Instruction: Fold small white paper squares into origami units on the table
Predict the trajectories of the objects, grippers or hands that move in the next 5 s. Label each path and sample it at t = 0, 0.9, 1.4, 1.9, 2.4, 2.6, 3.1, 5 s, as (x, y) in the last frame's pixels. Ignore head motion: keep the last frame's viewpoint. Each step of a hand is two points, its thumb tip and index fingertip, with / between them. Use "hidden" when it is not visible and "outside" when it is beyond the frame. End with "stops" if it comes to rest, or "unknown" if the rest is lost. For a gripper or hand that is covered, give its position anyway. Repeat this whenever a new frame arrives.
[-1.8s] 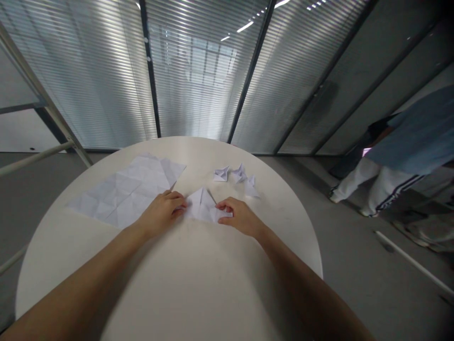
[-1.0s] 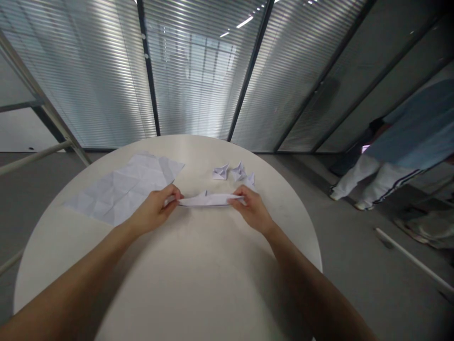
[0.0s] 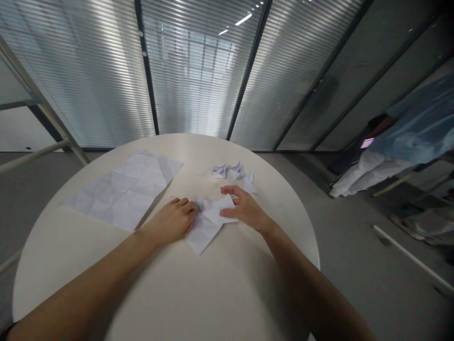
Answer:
white origami paper: (207, 223) (204, 227) (201, 191) (210, 199) (208, 200) (217, 197) (197, 184) hidden
left hand: (195, 220)/(193, 220) (186, 233)/(197, 217) (191, 197)/(186, 190) (185, 196)/(187, 192) (188, 204)/(185, 184) (196, 215)/(200, 210) (191, 198)/(193, 201) unknown
right hand: (219, 211)/(222, 191) (219, 210)/(215, 212) (217, 199)/(225, 177) unknown

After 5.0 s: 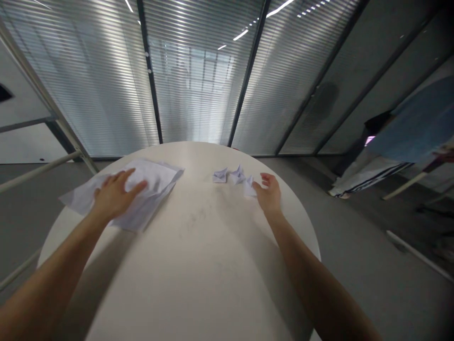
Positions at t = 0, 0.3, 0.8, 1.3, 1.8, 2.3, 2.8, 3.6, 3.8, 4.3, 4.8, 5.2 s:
white origami paper: (249, 189) (251, 187) (224, 189) (208, 192) (210, 197) (212, 200) (215, 201) (215, 206) (211, 199) (212, 202) (203, 209) (206, 212)
right hand: (254, 182)/(259, 175) (247, 193)/(248, 187) (229, 198)/(230, 198) (227, 197)/(234, 186) (226, 196)/(230, 195) (228, 197)/(231, 197) (216, 208)/(222, 193) (218, 203)/(222, 200) (219, 208)/(223, 191) (216, 212)/(222, 191) (214, 211)/(216, 213) (211, 214)/(210, 216)

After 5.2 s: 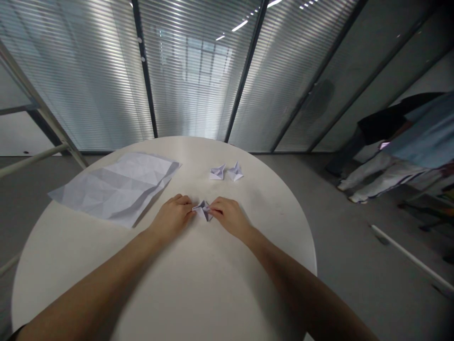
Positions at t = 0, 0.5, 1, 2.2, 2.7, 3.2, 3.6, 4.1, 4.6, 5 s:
white origami paper: (203, 210) (203, 212) (203, 213) (205, 215) (202, 213) (204, 215) (206, 203) (209, 205) (200, 203) (199, 202)
left hand: (195, 212)/(198, 211) (200, 209)/(197, 211) (201, 210)/(199, 213) (198, 218)/(198, 220) (193, 210)/(189, 210) (200, 211)/(197, 216) (202, 205)/(197, 210) (202, 218)/(205, 204) (195, 208)/(193, 204) (190, 203)/(191, 195)
right hand: (208, 211)/(207, 214) (207, 211)/(208, 215) (207, 211)/(206, 215) (208, 211)/(206, 213) (208, 212)/(206, 213) (208, 206)/(206, 208) (207, 212)/(202, 195) (211, 208)/(204, 209) (206, 208)/(201, 214) (206, 208)/(200, 199)

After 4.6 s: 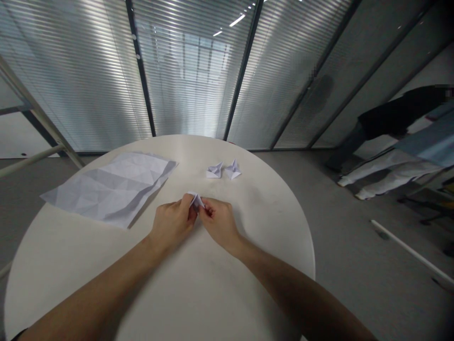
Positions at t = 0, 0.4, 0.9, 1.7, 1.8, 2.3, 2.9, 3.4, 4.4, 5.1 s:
white origami paper: (196, 202) (196, 201) (198, 196) (199, 199) (200, 200) (197, 204) (203, 206) (199, 202) (207, 208) (200, 205)
left hand: (191, 207)/(190, 203) (186, 202)/(188, 194) (192, 205)/(200, 200) (186, 203)/(192, 205) (187, 205)/(193, 208) (191, 198)/(190, 198) (201, 212)/(201, 204) (192, 198)/(192, 188) (197, 206)/(198, 199) (193, 203)/(190, 189)
right hand: (202, 207)/(198, 213) (202, 207)/(197, 198) (203, 206)/(204, 192) (208, 204)/(207, 204) (208, 204)/(208, 204) (205, 213)/(201, 194) (206, 206)/(210, 203) (211, 196)/(213, 196) (215, 192)/(215, 198) (198, 207)/(194, 217)

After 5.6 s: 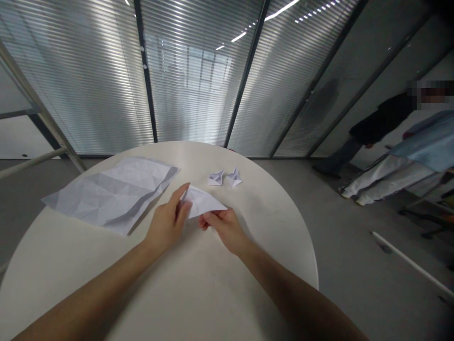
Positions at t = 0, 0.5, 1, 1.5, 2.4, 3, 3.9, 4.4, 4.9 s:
white origami paper: (201, 202) (210, 204) (207, 216) (198, 216) (198, 209) (197, 203) (205, 202) (200, 210) (199, 208)
left hand: (191, 205)/(188, 186) (197, 214)/(198, 204) (192, 217)/(200, 203) (189, 217)/(193, 205) (197, 217)/(196, 208) (182, 202)/(180, 201) (174, 212)/(189, 207) (176, 215)/(194, 211) (173, 211)/(186, 206)
right hand: (206, 212)/(201, 218) (205, 211)/(210, 199) (203, 220)/(199, 198) (194, 229)/(199, 213) (206, 212)/(211, 209) (221, 206)/(220, 204) (219, 208)/(219, 197) (213, 216)/(206, 206) (222, 214)/(208, 205)

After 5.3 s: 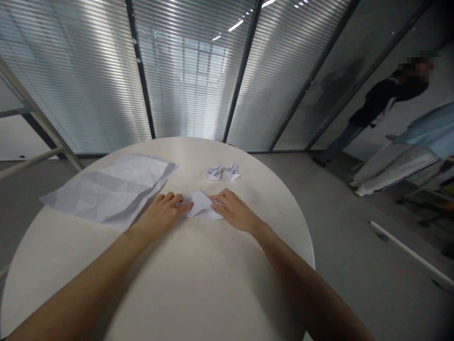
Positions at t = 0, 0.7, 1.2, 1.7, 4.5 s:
white origami paper: (200, 206) (199, 207) (198, 206) (209, 203) (200, 191)
left hand: (176, 209)/(194, 206) (172, 214)/(184, 207) (181, 217)/(186, 202) (192, 216)/(187, 188) (167, 193)/(163, 190)
right hand: (213, 209)/(208, 200) (215, 218)/(213, 207) (215, 207)/(214, 204) (227, 189)/(229, 188) (224, 195)/(228, 194)

